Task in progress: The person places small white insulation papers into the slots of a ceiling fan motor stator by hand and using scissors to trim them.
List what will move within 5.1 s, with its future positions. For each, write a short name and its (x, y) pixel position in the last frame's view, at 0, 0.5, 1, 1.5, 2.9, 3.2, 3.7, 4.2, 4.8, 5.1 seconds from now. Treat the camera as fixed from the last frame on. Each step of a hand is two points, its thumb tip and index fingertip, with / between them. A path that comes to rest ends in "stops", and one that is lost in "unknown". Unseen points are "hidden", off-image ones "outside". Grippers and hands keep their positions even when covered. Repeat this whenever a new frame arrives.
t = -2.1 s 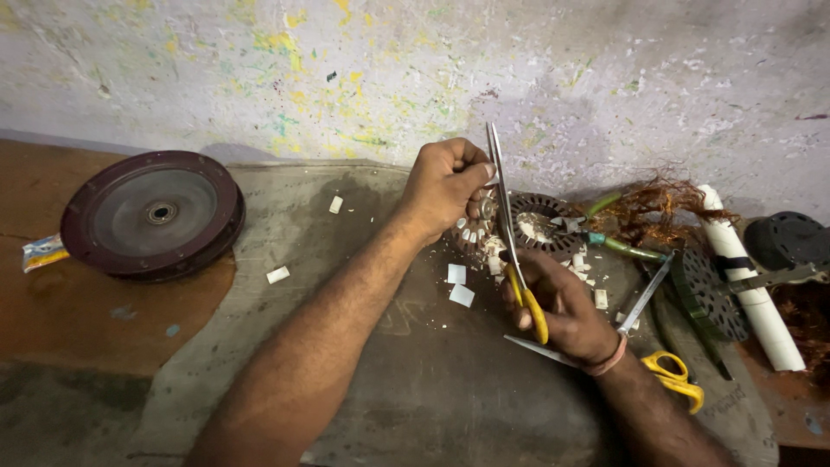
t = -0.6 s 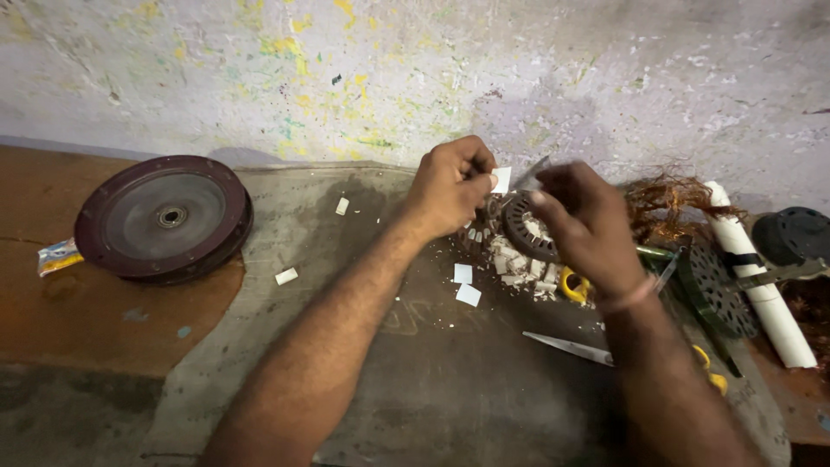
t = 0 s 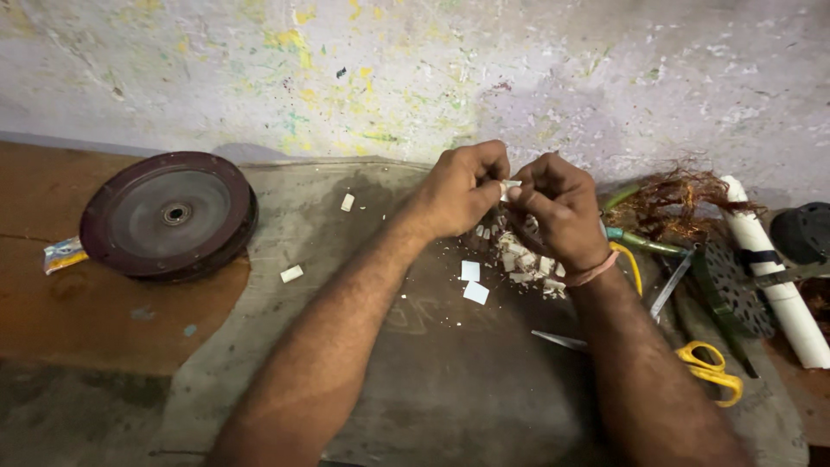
fan stator with white paper-lined slots: (490, 214) (490, 214) (490, 214) (490, 214) (509, 209) stops
left hand: (500, 188)/(501, 184) (506, 196)/(501, 193) (486, 182)/(486, 178) (464, 157)/(477, 139) (502, 224)/(517, 173) (504, 225)/(517, 171) (505, 227)/(518, 174) (504, 227)/(518, 177) (506, 222)/(518, 167) (504, 221)/(518, 166)
right hand: (518, 189)/(521, 186) (520, 199)/(530, 199) (501, 195)/(506, 177) (513, 189)/(519, 176) (521, 203)/(526, 202) (523, 202)/(526, 203) (523, 204)/(524, 205) (522, 207)/(525, 207) stops

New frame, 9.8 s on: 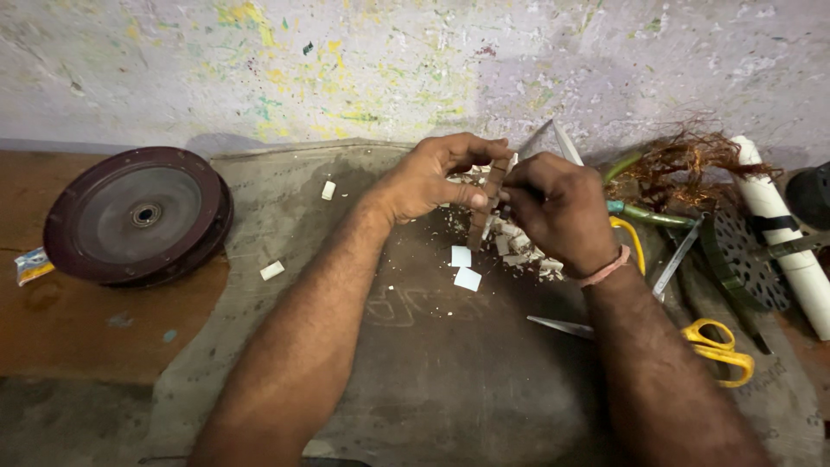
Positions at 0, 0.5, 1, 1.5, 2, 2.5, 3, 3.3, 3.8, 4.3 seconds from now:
fan stator with white paper-lined slots: (489, 198) (496, 198) (506, 193) (507, 193) (505, 192) (501, 185) (475, 174) stops
left hand: (490, 203)/(506, 148) (502, 202)/(501, 126) (508, 196)/(502, 164) (509, 196)/(505, 176) (501, 191)/(493, 176) (501, 186)/(486, 166) (457, 152)/(452, 148) (453, 151)/(448, 152) (454, 153)/(450, 152) (462, 162)/(460, 152)
right hand: (509, 191)/(512, 186) (502, 220)/(501, 153) (525, 191)/(517, 143) (522, 186)/(517, 143) (521, 186)/(510, 140) (523, 171)/(532, 143) (508, 181)/(509, 144) (488, 175)/(488, 144) (483, 177)/(477, 145) (499, 178)/(494, 150)

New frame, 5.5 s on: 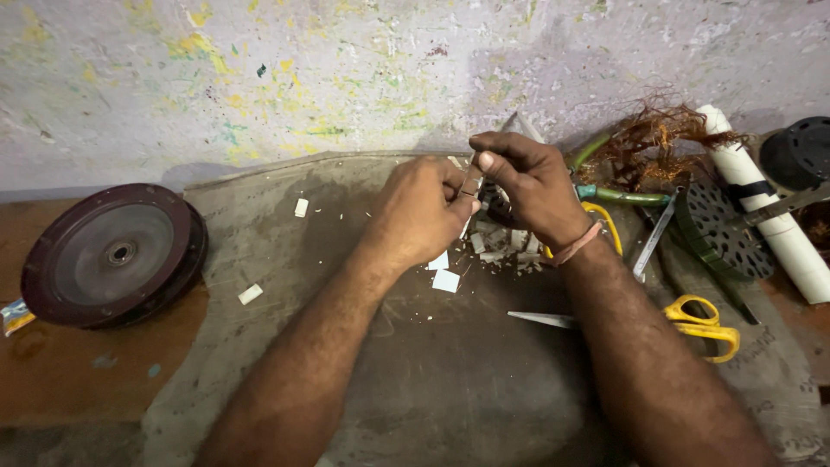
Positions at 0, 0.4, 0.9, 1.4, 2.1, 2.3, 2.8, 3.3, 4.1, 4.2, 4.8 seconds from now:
fan stator with white paper-lined slots: (468, 192) (469, 191) (455, 187) (453, 186) (458, 184) (459, 184) (465, 188) (464, 185) (461, 188) (462, 189) (449, 182)
left hand: (475, 201)/(465, 195) (472, 198)/(460, 196) (439, 174)/(438, 164) (453, 180)/(445, 170) (466, 176)/(456, 159) (465, 177)/(455, 159) (470, 173)/(464, 160) (463, 178)/(455, 161) (463, 177)/(453, 161) (464, 177)/(454, 162) (428, 158)/(428, 148)
right hand: (482, 162)/(473, 145) (479, 161)/(472, 145) (483, 178)/(474, 154) (499, 180)/(469, 158) (504, 180)/(476, 152) (506, 180)/(480, 151) (510, 181)/(484, 152) (500, 191)/(477, 161) (501, 182)/(477, 157) (502, 182)/(478, 160) (493, 172)/(491, 129)

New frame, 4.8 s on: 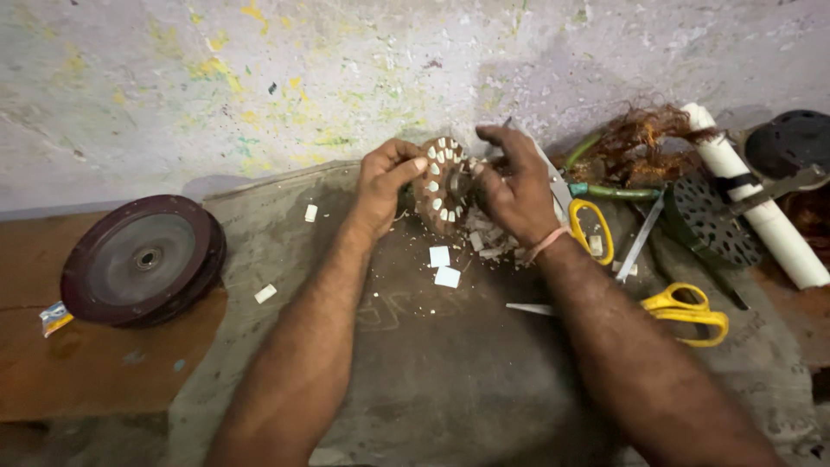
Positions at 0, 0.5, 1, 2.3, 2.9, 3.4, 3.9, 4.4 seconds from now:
left hand: (424, 164)/(423, 156) (411, 157)/(414, 155) (414, 161)/(417, 158) (419, 159)/(408, 149) (424, 201)/(416, 204) (425, 180)/(419, 190) (428, 191)/(422, 193) (423, 182)/(408, 195)
right hand: (482, 174)/(479, 135) (443, 182)/(428, 149) (434, 177)/(427, 151) (469, 169)/(471, 147) (454, 202)/(451, 177) (454, 193)/(448, 170) (461, 190)/(467, 171) (452, 288)/(461, 267)

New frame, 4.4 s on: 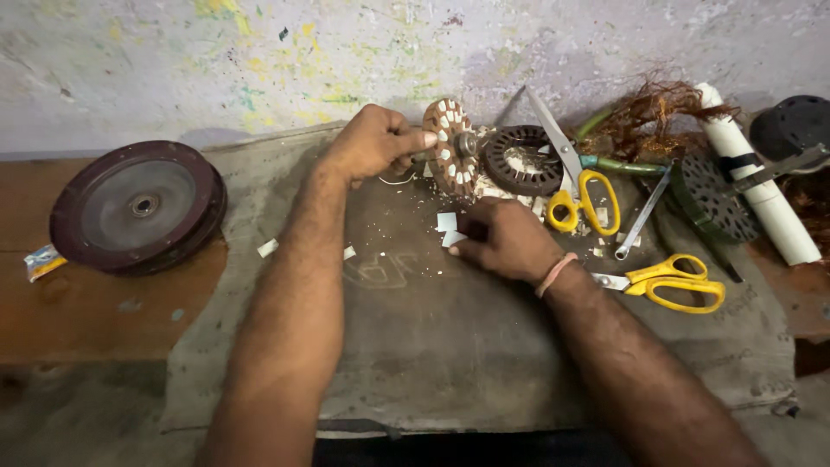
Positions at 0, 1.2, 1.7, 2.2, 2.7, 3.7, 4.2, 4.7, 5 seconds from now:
fan stator with white paper-lined slots: (449, 147) (457, 163) stops
small white insulation paper: (453, 239) (474, 240) (509, 280) (508, 285) (507, 285) (510, 287) (508, 285) (513, 288) (515, 287)
left hand: (433, 139)/(415, 153) (468, 238)/(469, 225) (502, 273)/(502, 260) (500, 275)/(502, 233) (495, 271)/(499, 254) (497, 274)/(504, 256) (494, 275)/(507, 264) (493, 283)/(505, 275) (495, 284)/(505, 275)
right hand: (456, 249)/(465, 229) (524, 275)/(537, 254) (532, 282)/(540, 269) (515, 280)/(503, 262) (516, 285)/(510, 269) (523, 284)/(513, 278) (537, 293)/(518, 280) (547, 296)/(525, 284) (557, 290)/(530, 271)

